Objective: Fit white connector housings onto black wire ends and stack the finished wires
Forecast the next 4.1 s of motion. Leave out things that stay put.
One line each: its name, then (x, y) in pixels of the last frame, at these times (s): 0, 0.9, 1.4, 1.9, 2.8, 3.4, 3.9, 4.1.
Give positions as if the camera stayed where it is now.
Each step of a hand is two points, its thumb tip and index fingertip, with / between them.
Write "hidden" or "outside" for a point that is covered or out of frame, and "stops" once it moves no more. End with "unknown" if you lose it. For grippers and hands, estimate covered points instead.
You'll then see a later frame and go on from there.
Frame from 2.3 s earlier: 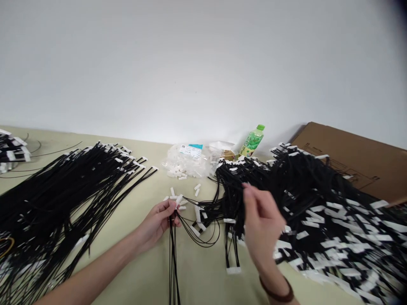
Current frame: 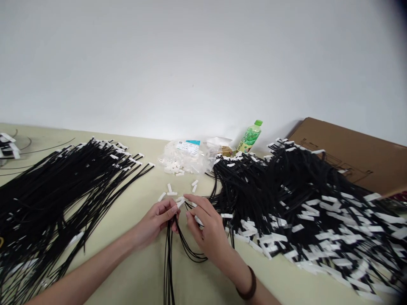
right hand: (192, 215)/(188, 220) (192, 209)/(189, 211) (195, 210)/(188, 208) (193, 208)/(191, 210) (191, 212)/(190, 218) (191, 210)/(191, 216) (199, 204)/(192, 204) (195, 209)/(189, 204)

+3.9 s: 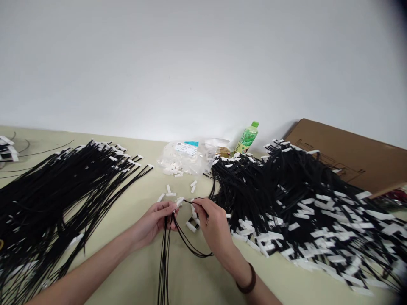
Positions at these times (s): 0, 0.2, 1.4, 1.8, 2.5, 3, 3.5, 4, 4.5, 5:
left hand: (177, 205)/(176, 213) (176, 204)/(177, 211) (176, 204)/(176, 210) (176, 203)/(175, 209) (176, 204)/(175, 210) (175, 203)/(176, 209) (174, 203)/(176, 208) (171, 199)/(173, 205) (168, 197)/(169, 203) (166, 198)/(168, 201)
right hand: (198, 205)/(191, 205) (194, 209)/(188, 204) (177, 226)/(171, 222) (176, 227)/(169, 226) (178, 230)/(174, 231) (201, 204)/(193, 201) (237, 189)/(236, 179) (212, 204)/(208, 207) (198, 256)/(192, 271) (183, 225)/(176, 228)

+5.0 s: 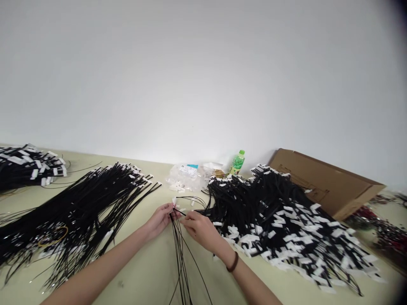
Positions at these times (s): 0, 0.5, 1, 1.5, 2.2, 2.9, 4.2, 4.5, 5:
left hand: (175, 204)/(176, 207) (175, 205)/(176, 207) (178, 207)/(178, 209) (179, 208)/(180, 211) (179, 209)/(180, 212) (180, 209)/(181, 214) (183, 213)/(182, 219) stops
right hand: (186, 223)/(182, 226) (187, 214)/(180, 213) (218, 196)/(215, 189) (194, 213)/(191, 211) (194, 212)/(191, 211) (196, 211)/(193, 212) (192, 217)/(189, 219) stops

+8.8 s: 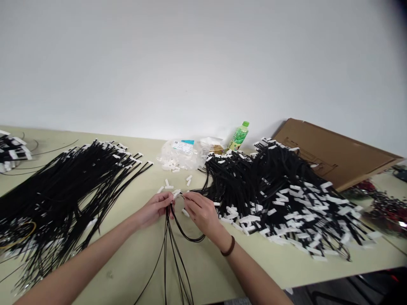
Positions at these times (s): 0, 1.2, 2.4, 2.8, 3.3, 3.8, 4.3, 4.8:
right hand: (187, 204)/(181, 204) (186, 203)/(184, 207) (186, 202)/(184, 207) (182, 208)/(173, 205) (179, 212)/(169, 211) (213, 181)/(210, 181) (195, 206)/(192, 209) (175, 220)/(166, 218)

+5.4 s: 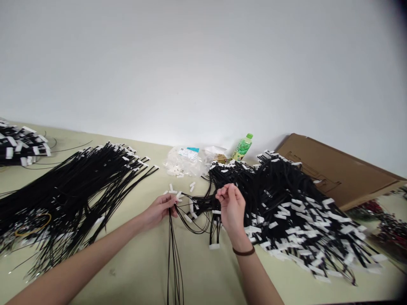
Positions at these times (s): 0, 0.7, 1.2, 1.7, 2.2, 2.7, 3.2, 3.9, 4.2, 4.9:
right hand: (230, 186)/(224, 188) (192, 206)/(192, 213) (193, 206)/(192, 213) (192, 208)/(191, 213) (193, 207)/(192, 213) (192, 209)/(191, 214) (192, 209)/(186, 207) (190, 212)/(185, 212) (190, 212)/(185, 213) (188, 215)/(185, 218)

